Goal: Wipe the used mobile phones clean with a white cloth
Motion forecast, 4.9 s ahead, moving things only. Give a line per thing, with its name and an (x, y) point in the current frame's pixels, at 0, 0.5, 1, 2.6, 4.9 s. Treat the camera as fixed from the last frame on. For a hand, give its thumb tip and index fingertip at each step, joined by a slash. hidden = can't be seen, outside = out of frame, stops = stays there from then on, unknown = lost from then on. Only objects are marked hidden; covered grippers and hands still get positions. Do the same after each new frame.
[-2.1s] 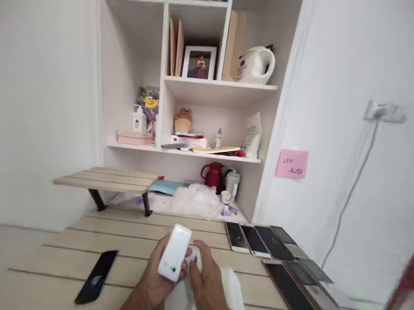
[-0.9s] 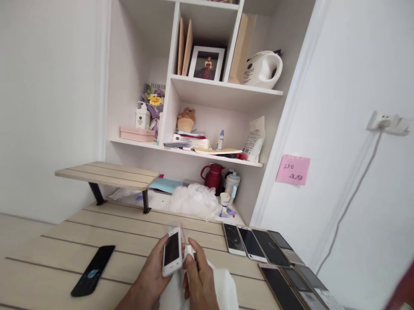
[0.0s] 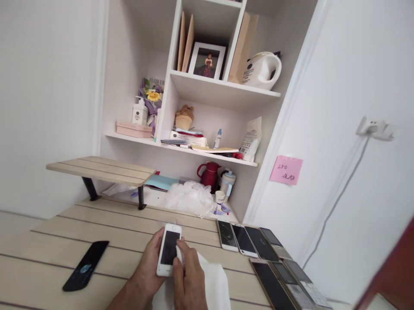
small dropper bottle with yellow label: (179, 255) (181, 253) (187, 249) hidden (186, 249)
left hand: (171, 233)/(178, 232) (175, 232)/(182, 232) (179, 237)/(181, 240) (174, 236)/(174, 237) (172, 236)/(176, 249)
right hand: (179, 261)/(178, 244) (181, 260)/(181, 240) (186, 255)/(186, 239) (168, 272)/(164, 257) (189, 249)/(183, 246)

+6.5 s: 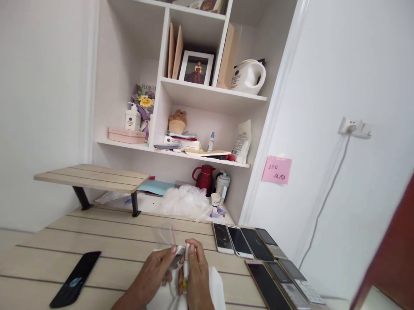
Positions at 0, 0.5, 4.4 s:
small white mobile phone: (175, 261) (175, 265) (157, 208)
white cleaning cloth: (211, 289) (211, 289) (182, 229)
small dropper bottle with yellow label: (186, 271) (182, 273) (199, 210)
left hand: (178, 249)/(181, 269) (177, 250)/(175, 272) (159, 195)/(165, 198)
right hand: (193, 246)/(185, 243) (188, 251)/(178, 252) (182, 221)/(180, 227)

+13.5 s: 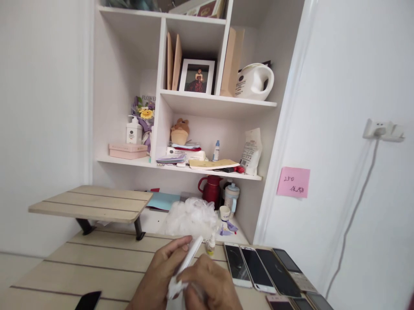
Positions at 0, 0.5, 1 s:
small white mobile phone: (188, 263) (183, 265) (182, 273)
white cleaning cloth: (175, 292) (165, 305) (198, 280)
right hand: (193, 287)/(179, 289) (185, 298)/(173, 305) (209, 256)/(200, 253)

